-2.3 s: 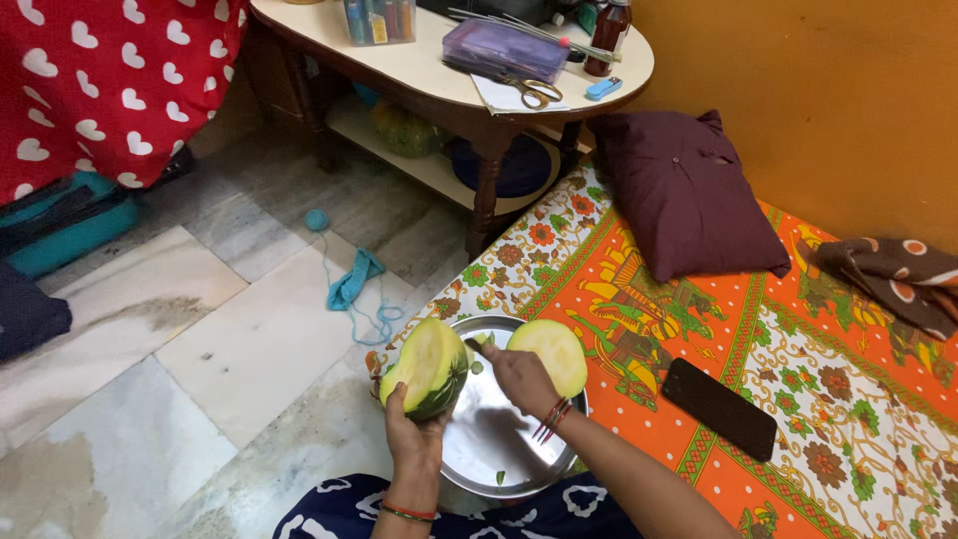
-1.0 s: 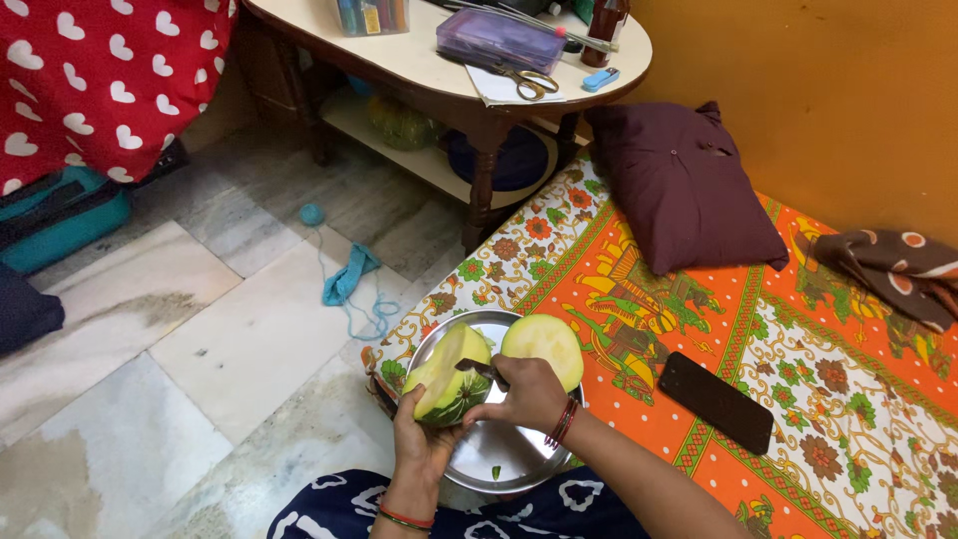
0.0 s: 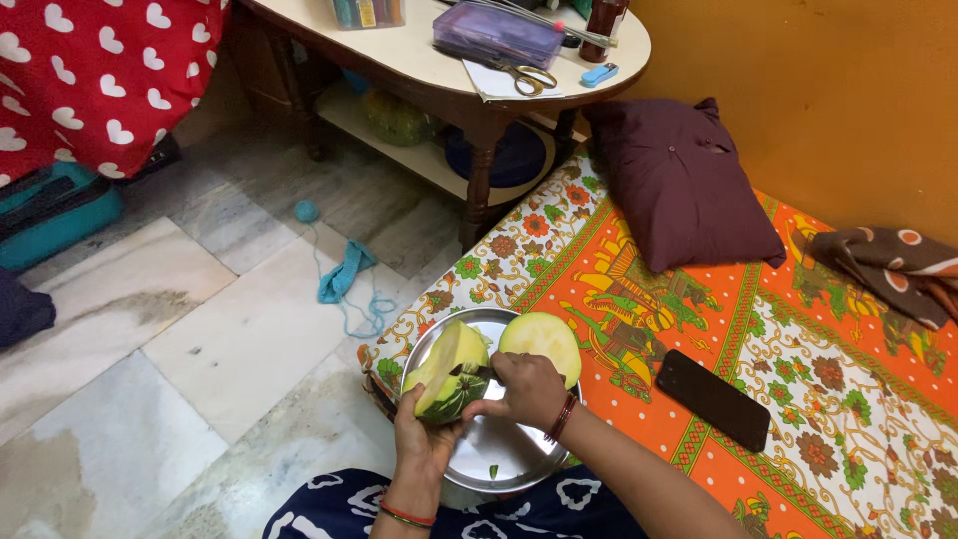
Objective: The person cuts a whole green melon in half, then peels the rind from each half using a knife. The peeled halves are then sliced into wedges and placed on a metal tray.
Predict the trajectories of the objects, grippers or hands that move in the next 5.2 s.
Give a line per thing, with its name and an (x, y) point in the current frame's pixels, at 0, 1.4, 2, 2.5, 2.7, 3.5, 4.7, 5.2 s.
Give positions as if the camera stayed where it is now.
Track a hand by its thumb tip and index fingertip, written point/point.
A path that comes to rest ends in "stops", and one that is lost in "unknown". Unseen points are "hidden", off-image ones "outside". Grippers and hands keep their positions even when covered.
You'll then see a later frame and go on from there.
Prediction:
larger green melon half: (448, 374) (421, 348) (408, 357) (430, 370) (425, 388) (579, 373) (635, 356) (641, 353)
smaller green melon half: (540, 347) (540, 347) (519, 354) (523, 353) (519, 359) (522, 339) (537, 347) (527, 349)
small dark knife: (479, 370) (464, 366) (506, 314) (513, 317) (518, 320) (599, 447) (635, 428) (641, 428)
left hand: (416, 386)/(437, 374) (402, 371)/(402, 353) (380, 376)/(395, 355) (398, 387)/(415, 366) (389, 388)/(412, 366) (465, 332)/(471, 325) (522, 384)/(509, 381) (516, 333)/(502, 327)
right hand: (466, 418)/(501, 375) (465, 372)/(488, 398) (511, 328)/(515, 320) (507, 341)/(530, 327) (524, 337)/(517, 319) (630, 367)/(593, 358) (688, 364)/(654, 351) (693, 362)/(657, 352)

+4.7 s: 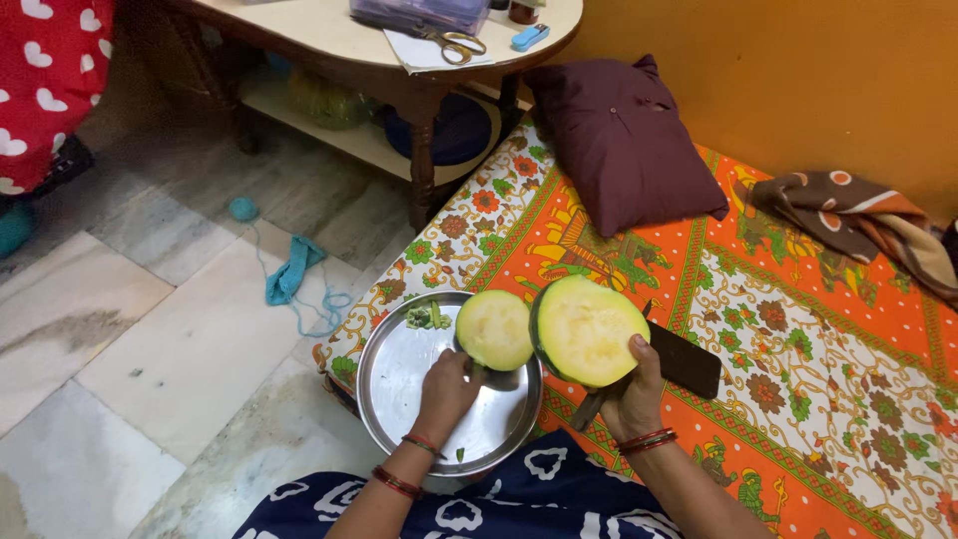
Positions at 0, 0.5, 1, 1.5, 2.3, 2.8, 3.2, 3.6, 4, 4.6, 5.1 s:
larger green melon half: (588, 332) (593, 330) (598, 327) (608, 320) (537, 342) (519, 343) (482, 326) stops
smaller green melon half: (495, 331) (484, 335) (497, 294) (492, 292) (397, 354) (387, 352) (387, 352) (387, 352) (409, 370) (438, 400) (429, 399)
small dark knife: (593, 404) (598, 404) (605, 396) (612, 390) (577, 377) (567, 359) (528, 350) (534, 318) (527, 323) (453, 349) (428, 382)
green melon stem: hidden hidden hidden hidden (353, 343) (343, 333) (343, 333) (343, 333) (384, 347) hidden hidden
left hand: (483, 370)/(471, 368) (470, 320)/(456, 315) (498, 254)/(478, 256) (482, 252)/(468, 265) (355, 344)/(349, 342) (350, 336)/(343, 306) (410, 382)/(408, 361) (344, 349)/(342, 349) (407, 367)/(378, 341) (468, 417)/(438, 360) (405, 384)/(415, 367)
right hand: (639, 336)/(607, 325) (644, 334)/(610, 326) (650, 330)/(614, 324) (656, 328)/(620, 320) (580, 335)/(552, 344) (557, 336)/(544, 339) (516, 317)/(517, 325) (511, 313)/(520, 323) (511, 337)/(511, 336) (448, 374)/(461, 358) (446, 396)/(454, 382)

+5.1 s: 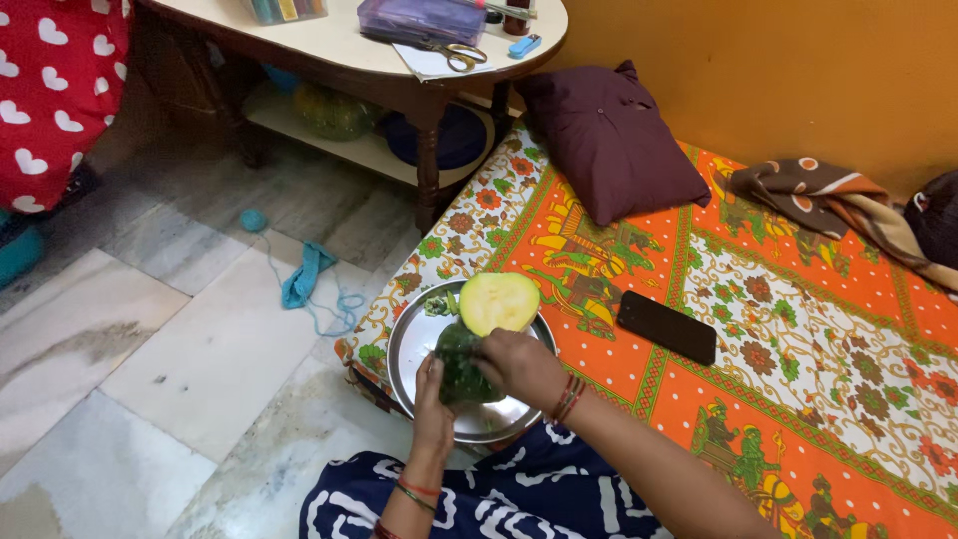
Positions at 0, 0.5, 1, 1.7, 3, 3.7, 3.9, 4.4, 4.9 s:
smaller green melon half: (465, 365) (464, 355) (475, 345) (466, 351) (463, 361) (463, 356) (464, 354) (460, 344) (439, 339)
small dark knife: (458, 355) (543, 304) (505, 333) (492, 344) (489, 347) (496, 345) (497, 343) (501, 329) (516, 309)
green melon stem: hidden (486, 335) (509, 357) (500, 361) (507, 360) (505, 353) (506, 355) (510, 341) (499, 318)
left hand: (431, 365)/(436, 352) (432, 343)/(469, 334) (451, 343)/(473, 331) (444, 356)/(468, 345) (453, 372)/(472, 360) (454, 373)/(468, 354) (457, 374)/(468, 352) (467, 369)/(456, 342) (445, 359)/(432, 341)
right hand: (476, 366)/(482, 353) (552, 322)/(547, 318) (492, 384)/(520, 337) (483, 379)/(509, 354) (498, 371)/(514, 365) (483, 381)/(502, 378) (483, 376)/(485, 362) (487, 366)/(502, 335) (490, 332)/(509, 310)

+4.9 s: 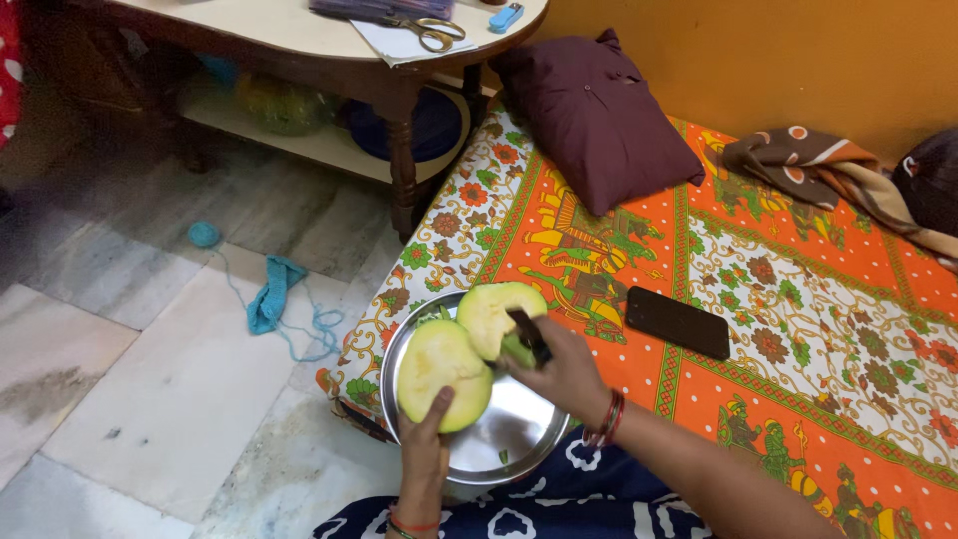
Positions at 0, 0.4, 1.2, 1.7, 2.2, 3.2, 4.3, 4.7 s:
smaller green melon half: (443, 377) (347, 379) (472, 384) (497, 403) (500, 407) (480, 397) stops
small dark knife: (528, 332) (413, 299) (533, 334) (527, 335) (523, 332) (523, 359) stops
green melon stem: (516, 352) (427, 317) (441, 337) stops
left hand: (448, 392)/(430, 368) (335, 402)/(320, 378) (441, 398)/(436, 364) (500, 426)/(460, 381) (461, 405)/(479, 372) (431, 391)/(466, 381) (427, 399)/(453, 386) (431, 400)/(457, 385)
right hand: (501, 362)/(520, 333) (429, 331)/(438, 314) (547, 352)/(531, 363) (536, 357)/(513, 367) (530, 347)/(512, 361) (517, 403)/(510, 368) (508, 426)/(533, 401) (509, 435)/(537, 393)

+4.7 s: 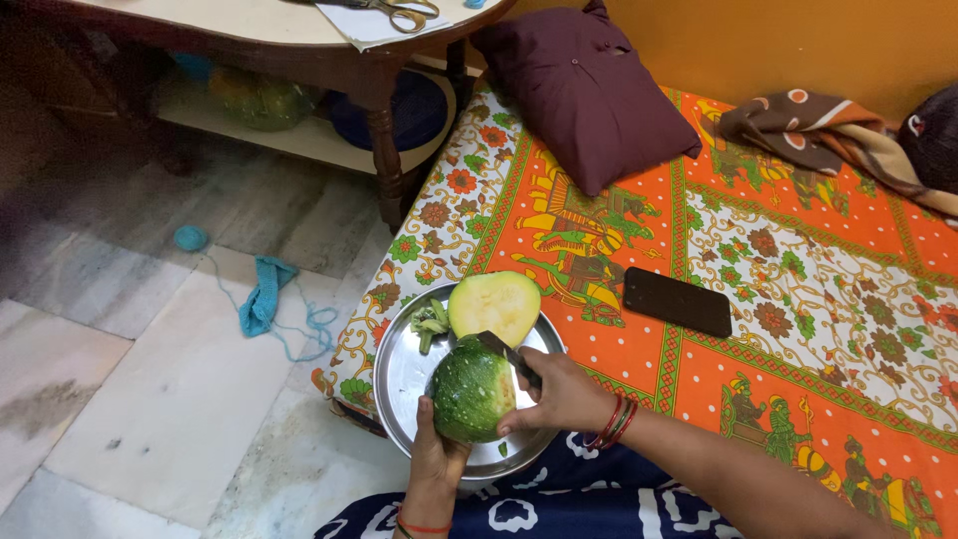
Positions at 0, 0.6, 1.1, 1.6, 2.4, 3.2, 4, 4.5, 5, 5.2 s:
smaller green melon half: (472, 389) (470, 388) (449, 383) (419, 370) (414, 374) (443, 330) (436, 339) (428, 348) (427, 351) (411, 351)
small dark knife: (507, 353) (504, 357) (483, 357) (451, 353) (438, 366) (470, 372) (467, 317) (468, 293) (414, 289) (407, 281)
left hand: (422, 398)/(450, 381) (418, 400)/(447, 381) (399, 395)/(425, 376) (366, 387)/(391, 367) (359, 382)/(384, 362) (391, 348)/(353, 329) (445, 348)/(403, 326) (429, 362)/(388, 350) (424, 365)/(388, 348) (411, 364)/(374, 346)
right hand: (501, 433)/(529, 386) (496, 432)/(524, 390) (479, 424)/(491, 366) (449, 413)/(477, 375) (451, 428)/(476, 372) (457, 411)/(482, 385) (479, 317)/(515, 360) (474, 281)/(492, 319) (425, 322)/(443, 303) (418, 322)/(428, 296)

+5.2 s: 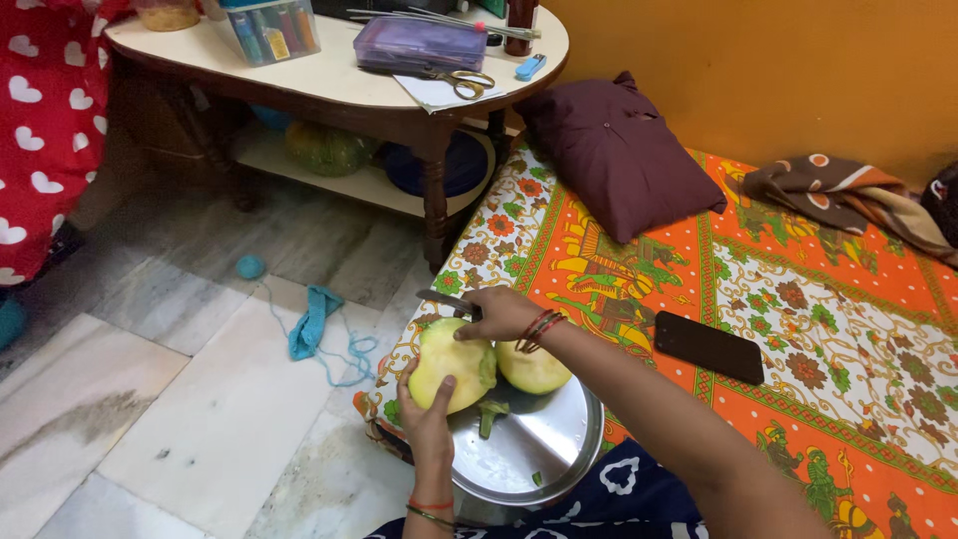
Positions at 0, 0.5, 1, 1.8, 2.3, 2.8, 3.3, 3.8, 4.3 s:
smaller green melon half: (452, 365) (437, 358) (405, 362) (436, 377) (495, 397) (485, 398) (487, 409) stops
small dark knife: (452, 302) (492, 307) (480, 389) (493, 355) (515, 363) (540, 372) (534, 377) (533, 386) (528, 392)
left hand: (452, 377)/(419, 359) (428, 372)/(402, 353) (399, 379)/(381, 354) (410, 393)/(424, 360) (440, 398)/(481, 376) (439, 406)/(457, 378) (442, 418)/(468, 390) (443, 414)/(468, 389) (445, 409)/(467, 389)
right hand: (460, 339)/(469, 318) (490, 338)/(498, 330) (479, 423)/(475, 421) (492, 383)/(496, 389) (510, 429)/(499, 359) (559, 382)/(560, 399) (525, 447)/(548, 408) (522, 442)/(549, 416) (523, 435)/(534, 404)

